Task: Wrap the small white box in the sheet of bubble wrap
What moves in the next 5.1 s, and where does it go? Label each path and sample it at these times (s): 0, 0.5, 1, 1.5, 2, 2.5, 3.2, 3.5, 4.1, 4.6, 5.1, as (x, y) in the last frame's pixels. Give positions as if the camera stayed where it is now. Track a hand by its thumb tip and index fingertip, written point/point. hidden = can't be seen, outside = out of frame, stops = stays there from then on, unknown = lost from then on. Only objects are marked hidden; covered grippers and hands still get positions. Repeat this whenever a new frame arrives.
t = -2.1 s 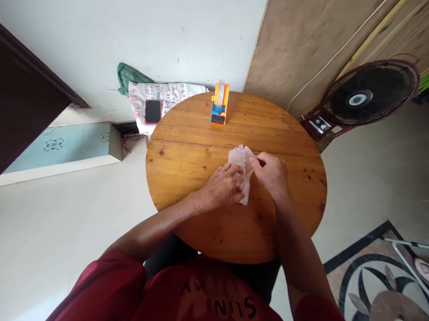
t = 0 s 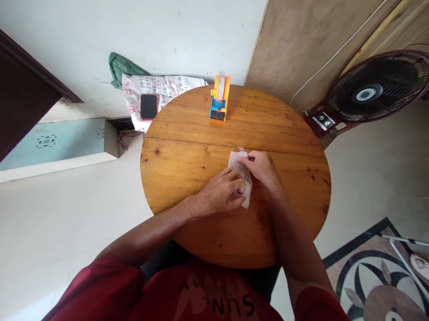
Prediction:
sheet of bubble wrap: (241, 175) (243, 174) (244, 171) (242, 174) (238, 172) (239, 172) (237, 172) (238, 172) (239, 172) (244, 177) (242, 192)
left hand: (242, 197)/(240, 196) (242, 196)/(240, 195) (242, 195)/(239, 194) (242, 195)/(237, 194) (241, 196)/(238, 194) (241, 196)/(239, 192) (241, 195)/(240, 193) (241, 196)/(240, 194) (242, 194)/(239, 195) (240, 194)/(237, 192) (236, 192)/(230, 170)
right hand: (240, 159)/(247, 165) (245, 157)/(253, 163) (248, 155)/(255, 161) (246, 159)/(252, 164) (239, 151)/(242, 156) (245, 161)/(253, 170) (236, 171)/(242, 181) (244, 168)/(239, 175) (239, 159)/(239, 160) (248, 173)/(245, 173) (247, 193)/(242, 192)

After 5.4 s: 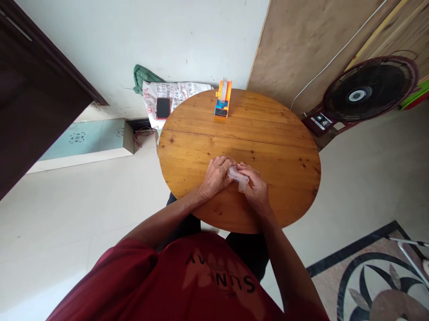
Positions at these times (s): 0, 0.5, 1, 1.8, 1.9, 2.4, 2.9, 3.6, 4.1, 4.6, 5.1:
sheet of bubble wrap: (238, 177) (239, 178) (234, 181) (237, 167) (236, 165) (235, 163) (236, 165) (237, 166) (237, 168) stops
left hand: (234, 173)/(236, 166) (233, 178)/(236, 172) (230, 184)/(238, 172) (237, 165)/(234, 167) (239, 161)/(237, 164) (240, 166)/(240, 158) (241, 168)/(241, 161) (241, 166)/(244, 161) (241, 171)/(244, 165) stops
right hand: (241, 177)/(235, 173) (242, 178)/(236, 176) (241, 186)/(233, 175) (239, 171)/(238, 163) (239, 167)/(237, 161) (240, 163)/(236, 159) (243, 162)/(238, 158) (251, 167)/(246, 151) (247, 154)/(243, 158) (250, 156)/(247, 160) (249, 158)/(244, 163)

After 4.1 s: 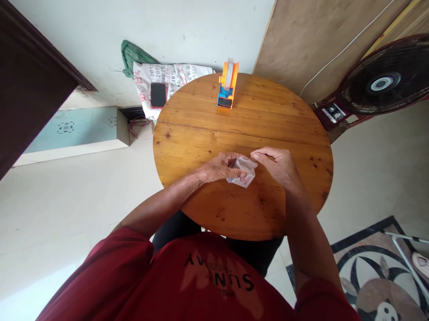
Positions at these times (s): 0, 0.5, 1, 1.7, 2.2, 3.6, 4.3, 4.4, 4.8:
left hand: (248, 177)/(251, 167) (248, 178)/(250, 168) (249, 176)/(249, 167) (246, 170)/(246, 166) (246, 164)/(245, 163) (246, 163)/(247, 158) (244, 164)/(246, 167) (243, 164)/(245, 168) (243, 162)/(245, 156)
right hand: (255, 155)/(251, 158) (259, 158)/(255, 162) (258, 160)/(252, 166) (247, 175)/(241, 175) (255, 182)/(260, 162) (242, 173)/(246, 161) (241, 175)/(246, 161) (241, 174)/(246, 161) (240, 176)/(248, 157)

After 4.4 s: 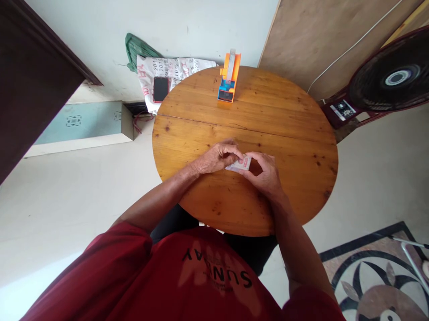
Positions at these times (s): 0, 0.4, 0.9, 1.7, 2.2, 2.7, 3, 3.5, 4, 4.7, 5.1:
sheet of bubble wrap: (239, 164) (239, 163) (238, 162) (235, 159) (234, 160) (233, 160) (232, 159) (232, 159) (232, 159) (236, 159) (238, 157)
small white box with red print: (240, 163) (240, 162) (239, 161) (236, 158) (235, 158) (233, 159) (232, 158) (232, 158) (232, 159) (236, 158) (238, 156)
left hand: (241, 158)/(243, 163) (240, 156)/(243, 150) (240, 161)/(242, 148) (237, 157)/(240, 146) (234, 156)/(239, 146) (236, 158)/(241, 148) (237, 157)/(242, 152) (238, 157)/(242, 152) (237, 157)/(241, 154) (237, 157)/(241, 152) (239, 155)/(243, 149)
right hand: (239, 169)/(244, 156) (238, 170)/(246, 151) (238, 169)/(245, 150) (236, 168)/(245, 147) (246, 161)/(241, 152) (241, 156)/(239, 156) (243, 157)/(240, 156) (241, 156)/(238, 158) (241, 155)/(239, 159) (239, 166)/(242, 144) (242, 164)/(243, 144)

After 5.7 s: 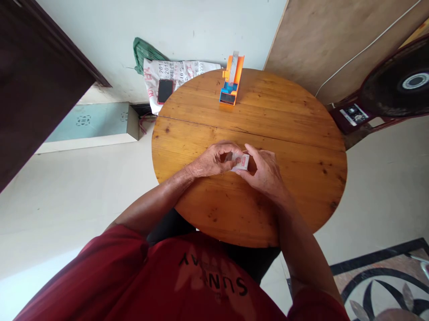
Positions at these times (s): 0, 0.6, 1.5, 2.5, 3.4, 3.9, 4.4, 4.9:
sheet of bubble wrap: (239, 162) (239, 163) (238, 163) (240, 159) (240, 160) (242, 163) (244, 166) (248, 163)
left hand: (244, 165)/(243, 159) (241, 158)/(239, 159) (239, 158)/(239, 162) (236, 167)/(244, 139) (236, 170)/(242, 140) (238, 173)/(247, 144) (243, 168)/(242, 148) (240, 176)/(251, 142)
right hand: (238, 168)/(242, 145) (237, 168)/(241, 146) (238, 168)/(241, 146) (238, 167)/(245, 143) (247, 159)/(246, 155) (247, 158)/(244, 160) (254, 157)/(249, 160) (273, 150)/(269, 153)

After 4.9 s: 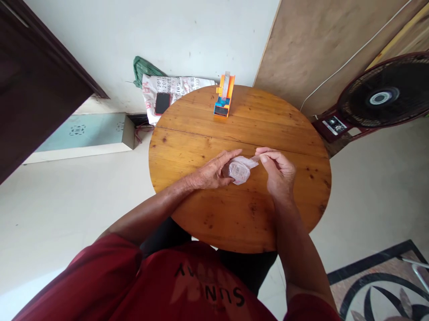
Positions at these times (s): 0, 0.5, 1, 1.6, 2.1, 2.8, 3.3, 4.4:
sheet of bubble wrap: (241, 169) (240, 174) (240, 176) (235, 174) (234, 178) (240, 163) (238, 166) (237, 160)
left hand: (234, 182)/(242, 150) (237, 176)/(242, 152) (238, 174)/(242, 168) (235, 165)/(229, 160) (236, 167)/(233, 164) (225, 150)/(220, 150) unknown
right hand: (262, 157)/(259, 160) (268, 152)/(266, 154) (270, 146)/(268, 148) (251, 165)/(246, 165) (238, 165)/(239, 163) (257, 150)/(257, 156) (254, 153)/(249, 156) (258, 156)/(263, 146)

